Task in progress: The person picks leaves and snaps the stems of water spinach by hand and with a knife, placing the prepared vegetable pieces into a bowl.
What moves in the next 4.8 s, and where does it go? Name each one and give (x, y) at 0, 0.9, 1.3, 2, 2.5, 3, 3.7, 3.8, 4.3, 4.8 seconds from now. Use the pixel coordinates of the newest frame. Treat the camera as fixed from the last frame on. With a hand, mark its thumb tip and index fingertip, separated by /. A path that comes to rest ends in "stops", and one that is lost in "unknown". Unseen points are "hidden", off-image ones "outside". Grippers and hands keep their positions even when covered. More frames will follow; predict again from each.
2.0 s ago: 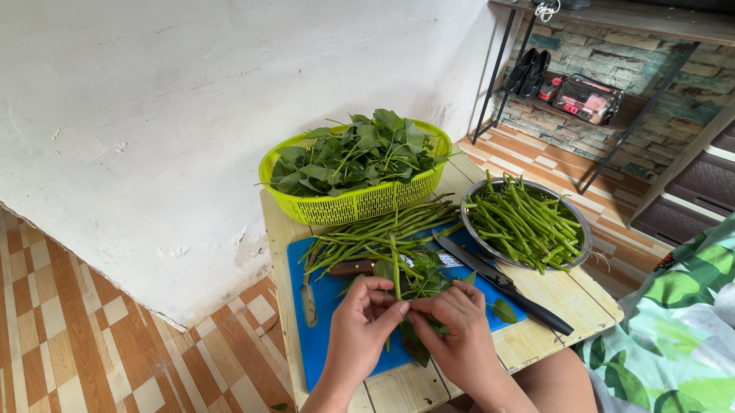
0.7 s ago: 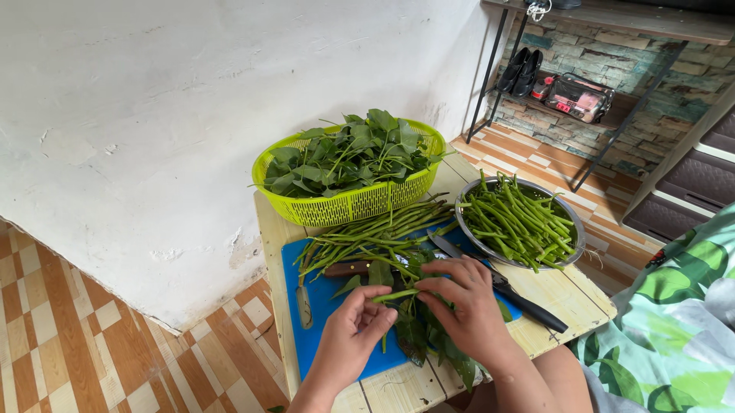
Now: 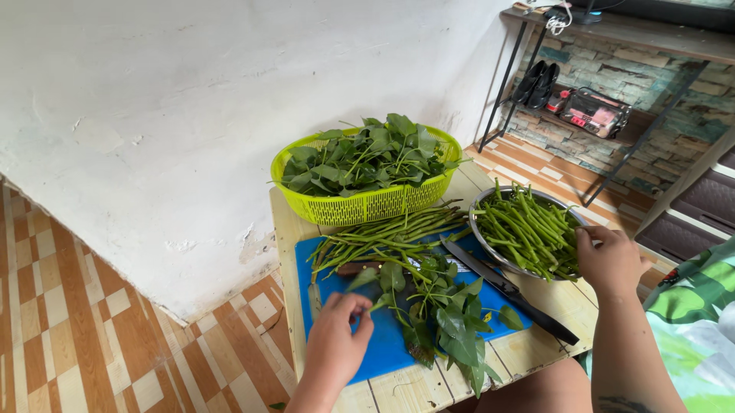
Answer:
water spinach stalk: (385, 302) (396, 295) (394, 298) (398, 306) (389, 309) (389, 307) (385, 311) (393, 310) (402, 251) (426, 287)
left hand: (368, 317)/(366, 306) (386, 300)/(383, 288) (388, 302)/(386, 293) (392, 321)/(393, 307) (393, 319)/(388, 305) (399, 320)/(399, 310) (394, 323)/(389, 328) (398, 326)/(396, 327) (394, 269)/(396, 260) (413, 309)/(411, 305)
right hand: (580, 231)/(583, 233) (412, 307)/(412, 295) (405, 324)/(405, 311) (406, 331)/(403, 318) (410, 329)/(402, 317) (416, 318)/(408, 306) (423, 287)/(420, 264) (423, 289)/(419, 269) (464, 299)/(463, 278) (430, 320)/(428, 302)

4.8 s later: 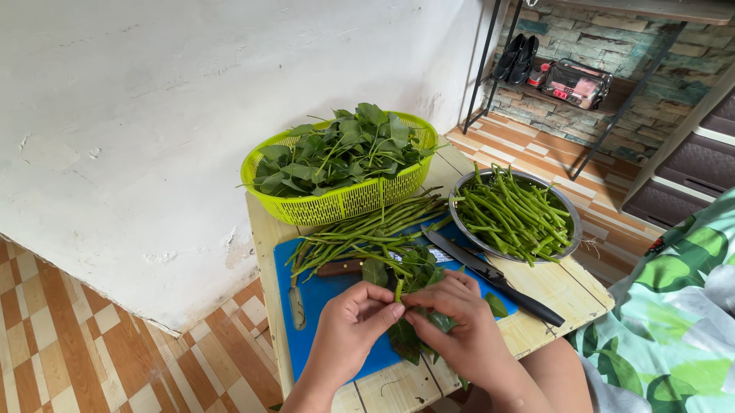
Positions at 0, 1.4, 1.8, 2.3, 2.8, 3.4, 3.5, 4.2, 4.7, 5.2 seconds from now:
water spinach stalk: hidden hidden hidden (389, 289) (391, 273) (383, 287) (384, 288) (347, 282) (347, 283) (375, 300)
left hand: (397, 309)/(395, 305) (367, 316)/(368, 306) (379, 325)/(391, 321) (369, 295)/(367, 288) (379, 289)/(380, 278) (383, 317)/(379, 315) (387, 322)/(382, 323) (363, 304)/(369, 299) (371, 309)/(370, 291) (386, 332)/(389, 311)
right hand: (414, 320)/(410, 302) (520, 217)/(524, 213) (512, 228)/(517, 218) (430, 293)/(423, 277) (390, 307)/(395, 289) (398, 306)/(393, 296) (403, 302)/(396, 293) (382, 327)/(374, 304) (386, 322)/(382, 313) (413, 294)/(409, 288)

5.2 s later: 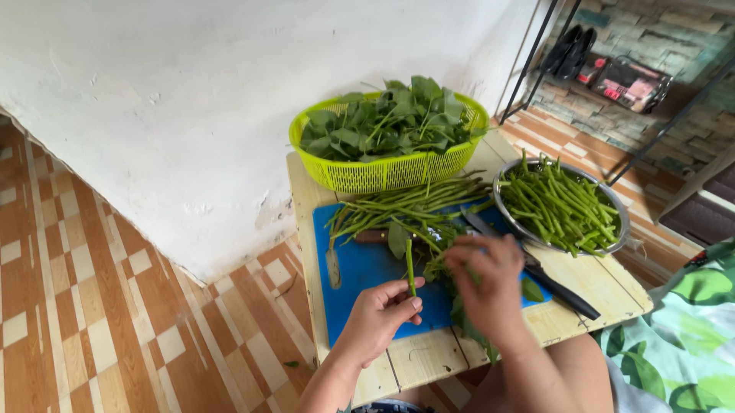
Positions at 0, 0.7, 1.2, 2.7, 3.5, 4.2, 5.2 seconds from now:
water spinach stalk: (410, 271) (434, 284) hidden hidden hidden hidden hidden
water spinach stalk: hidden hidden (430, 245) (404, 232) (387, 237) (466, 264) hidden
left hand: (418, 303)/(422, 284) (424, 298)/(426, 282) (430, 249)/(428, 240) (411, 268)/(400, 237) (401, 278)/(386, 247) (432, 275)/(433, 261) (420, 201)/(406, 199)
right hand: (453, 268)/(450, 262) (458, 283)/(451, 260) (593, 206)/(601, 204) (428, 289)/(429, 280) (442, 256)/(441, 245) (517, 265)/(516, 253) (553, 218)/(559, 206)

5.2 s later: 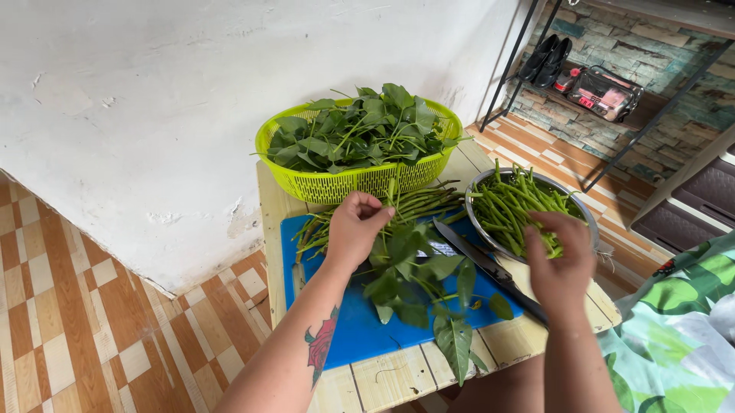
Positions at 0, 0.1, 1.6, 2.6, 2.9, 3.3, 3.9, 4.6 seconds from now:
water spinach stalk: (389, 204) (384, 199) (394, 270) (397, 287) (393, 282) (401, 286) hidden hidden
left hand: (391, 212)/(378, 210) (388, 202)/(375, 202) (395, 291)/(394, 279) (393, 313)/(391, 302) (387, 307)/(388, 294) (392, 305)/(392, 294) (373, 225)/(377, 218) (376, 211)/(369, 199)
right hand: (522, 230)/(528, 218) (446, 266)/(450, 237) (422, 286)/(420, 276) (438, 269)/(436, 262) (428, 265)/(425, 253) (426, 288)/(425, 257) (571, 221)/(577, 224) (555, 221)/(557, 221)

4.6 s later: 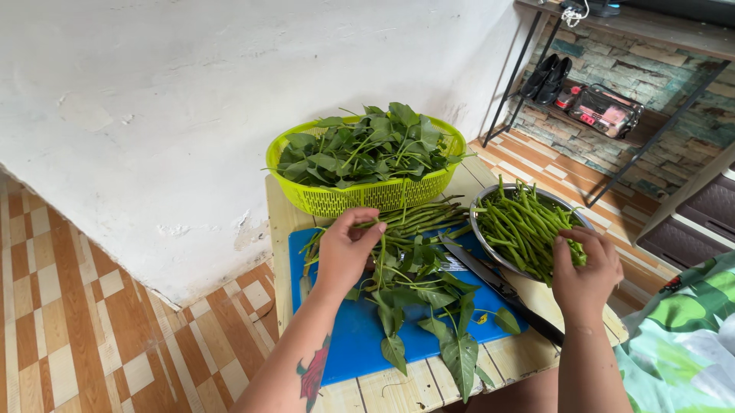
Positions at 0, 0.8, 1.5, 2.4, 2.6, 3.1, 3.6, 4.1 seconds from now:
water spinach stalk: (382, 243) (378, 290) (368, 283) (396, 292) (402, 299) (396, 295) (407, 297) (403, 300)
left hand: (382, 228)/(376, 215) (382, 294)/(365, 277) (382, 304)/(360, 276) (395, 322)/(401, 310) (393, 327)/(403, 312) (399, 324)/(401, 308) (406, 339)/(413, 318) (401, 337)/(408, 315)
right hand: (559, 239)/(561, 240) (389, 342)/(398, 326) (392, 340)/(399, 325) (419, 320)/(420, 315) (451, 297)/(453, 293) (421, 329)/(417, 317) (459, 297)/(457, 287) (532, 199)/(534, 194)

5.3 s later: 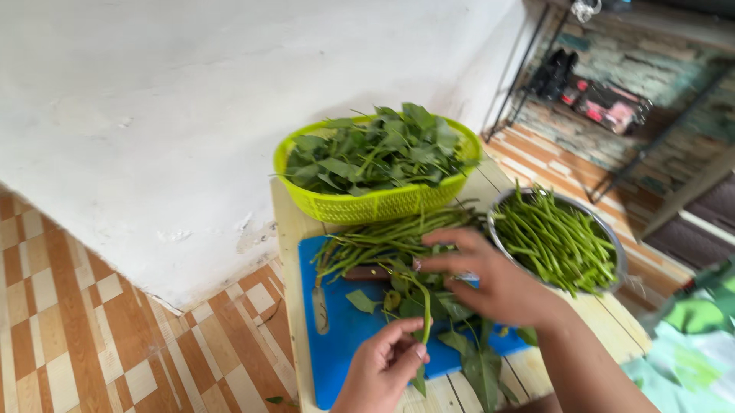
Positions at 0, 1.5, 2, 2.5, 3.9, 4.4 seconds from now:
small pile of water spinach leaves: (443, 310) (443, 310) (440, 310) (411, 316) (449, 348) (449, 348)
left hand: (424, 351)/(426, 326) (379, 328)/(371, 300) (425, 350)/(394, 286) (416, 366)/(380, 280) (423, 301)/(423, 288) (419, 311)/(421, 290)
right hand: (449, 283)/(424, 264) (564, 221)/(568, 210) (446, 293)/(445, 250) (421, 368)/(406, 337) (457, 290)/(454, 283) (498, 275)/(494, 267)

